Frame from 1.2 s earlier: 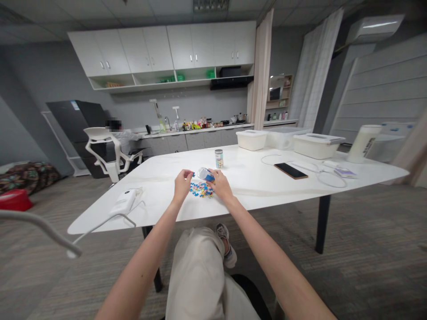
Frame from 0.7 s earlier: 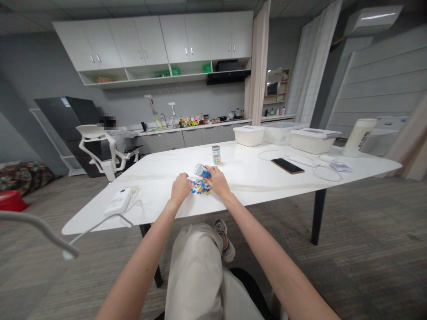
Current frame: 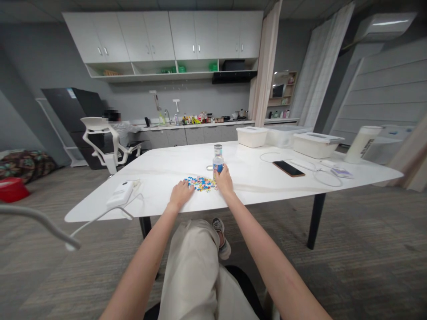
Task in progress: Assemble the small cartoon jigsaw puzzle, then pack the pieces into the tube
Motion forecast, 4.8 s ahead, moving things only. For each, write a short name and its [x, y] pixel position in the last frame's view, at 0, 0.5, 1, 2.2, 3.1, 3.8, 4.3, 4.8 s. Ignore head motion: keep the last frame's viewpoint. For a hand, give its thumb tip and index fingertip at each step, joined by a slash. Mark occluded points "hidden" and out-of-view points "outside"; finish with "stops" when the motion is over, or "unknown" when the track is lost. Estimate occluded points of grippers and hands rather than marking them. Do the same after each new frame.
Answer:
right hand: [215, 171]/[222, 164] [220, 169]/[226, 162] [213, 172]/[217, 165] [199, 190]/[198, 186] [202, 176]/[197, 177] [221, 158]/[214, 159] [221, 159]/[216, 160] [231, 169]/[230, 168]

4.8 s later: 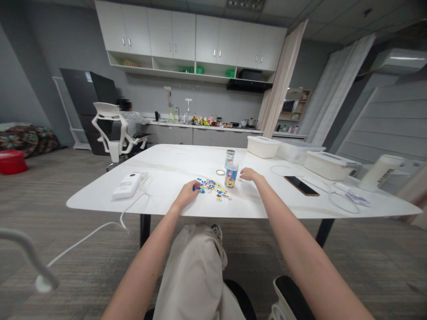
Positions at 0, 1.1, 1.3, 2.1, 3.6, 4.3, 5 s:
small pinkish puzzle piece: [240, 180] [243, 163] [231, 162] hidden hidden hidden hidden
left hand: [199, 190]/[201, 186] [199, 191]/[201, 186] [199, 190]/[201, 185] [196, 189]/[199, 185] [199, 190]/[198, 187] [208, 186]/[210, 186] [208, 187]/[209, 185]
right hand: [242, 176]/[241, 175] [243, 164]/[241, 163] [235, 162]/[231, 162] [221, 178]/[226, 173] stops

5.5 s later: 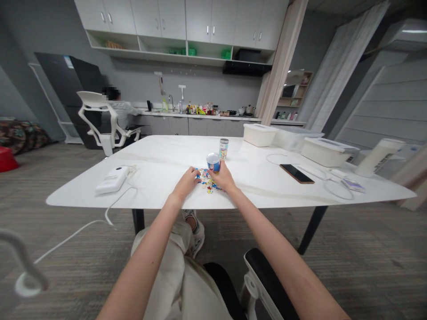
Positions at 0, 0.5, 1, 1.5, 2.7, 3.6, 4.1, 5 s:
blue cartoon puzzle tube: [214, 165] [212, 166] [214, 167] [213, 168] [215, 165] [211, 167] [209, 169] [206, 173]
left hand: [200, 180]/[201, 177] [200, 179]/[201, 179] [200, 181]/[203, 176] [200, 168]/[196, 163] [185, 185]/[191, 179] [191, 181]/[195, 176] [194, 177]/[195, 171] [194, 171]/[197, 169]
right hand: [209, 170]/[214, 162] [207, 172]/[213, 163] [208, 173]/[214, 165] [211, 173]/[213, 162] [210, 171]/[217, 161] [207, 174]/[211, 162] [208, 175]/[210, 164] [204, 179]/[202, 167]

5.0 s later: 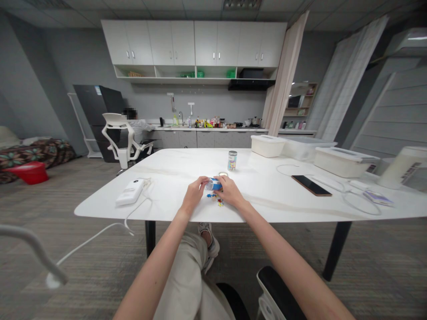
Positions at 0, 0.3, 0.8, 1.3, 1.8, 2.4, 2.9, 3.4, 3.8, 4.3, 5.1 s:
blue cartoon puzzle tube: [216, 185] [228, 175] [232, 175] [231, 176] [225, 179] [220, 182] [228, 176] [234, 174] stops
left hand: [205, 183]/[208, 181] [200, 186]/[199, 181] [209, 185]/[209, 182] [209, 187]/[213, 185] [211, 179]/[210, 173] [212, 182]/[214, 177] [212, 189]/[212, 188] [214, 190]/[210, 190] [213, 195]/[214, 191] [214, 195]/[216, 195] [216, 195]/[215, 194]
right hand: [215, 191]/[212, 179] [224, 179]/[229, 169] [227, 178]/[234, 170] [226, 179]/[233, 171] [226, 185]/[226, 173] [219, 188]/[219, 176] [226, 181]/[230, 171] [228, 176]/[235, 174] stops

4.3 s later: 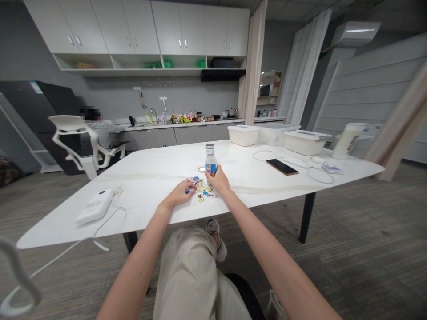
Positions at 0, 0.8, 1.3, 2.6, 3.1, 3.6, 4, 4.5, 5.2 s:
blue cartoon puzzle tube: [211, 169] [211, 169] [211, 168] [211, 169] [212, 169] [212, 169] [211, 168] [211, 170] [201, 177]
small bunch of colorful puzzle pieces: [188, 189] [190, 189] [191, 189] hidden hidden [188, 190] [191, 187] [190, 183] [187, 177]
left hand: [195, 192]/[197, 191] [197, 192]/[195, 191] [197, 190]/[195, 192] [195, 187]/[194, 189] [189, 186]/[193, 189] [191, 189]/[197, 189] [192, 190]/[197, 187] [192, 185]/[195, 180] [190, 177]/[191, 174]
right hand: [206, 172]/[213, 169] [206, 172]/[213, 168] [206, 172]/[213, 169] [206, 172]/[213, 169] [206, 172]/[213, 169] [206, 172]/[213, 168] [206, 172]/[213, 169] [205, 173]/[212, 168] [200, 184]/[197, 171]

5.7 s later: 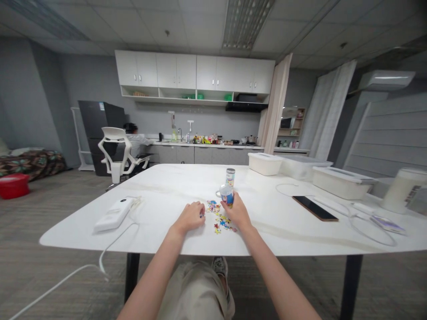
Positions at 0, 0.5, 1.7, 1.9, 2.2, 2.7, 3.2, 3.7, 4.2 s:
blue cartoon puzzle tube: [228, 197] [224, 197] [234, 192] [231, 194] [229, 195] [222, 199] [228, 193] [232, 192] [231, 194]
left hand: [201, 217]/[203, 217] [208, 204]/[209, 204] [208, 208]/[210, 204] [210, 212]/[212, 211] [209, 211]/[211, 208] [211, 199]/[212, 199] [206, 205]/[212, 201] [210, 211]/[210, 212] [211, 210]/[209, 212]

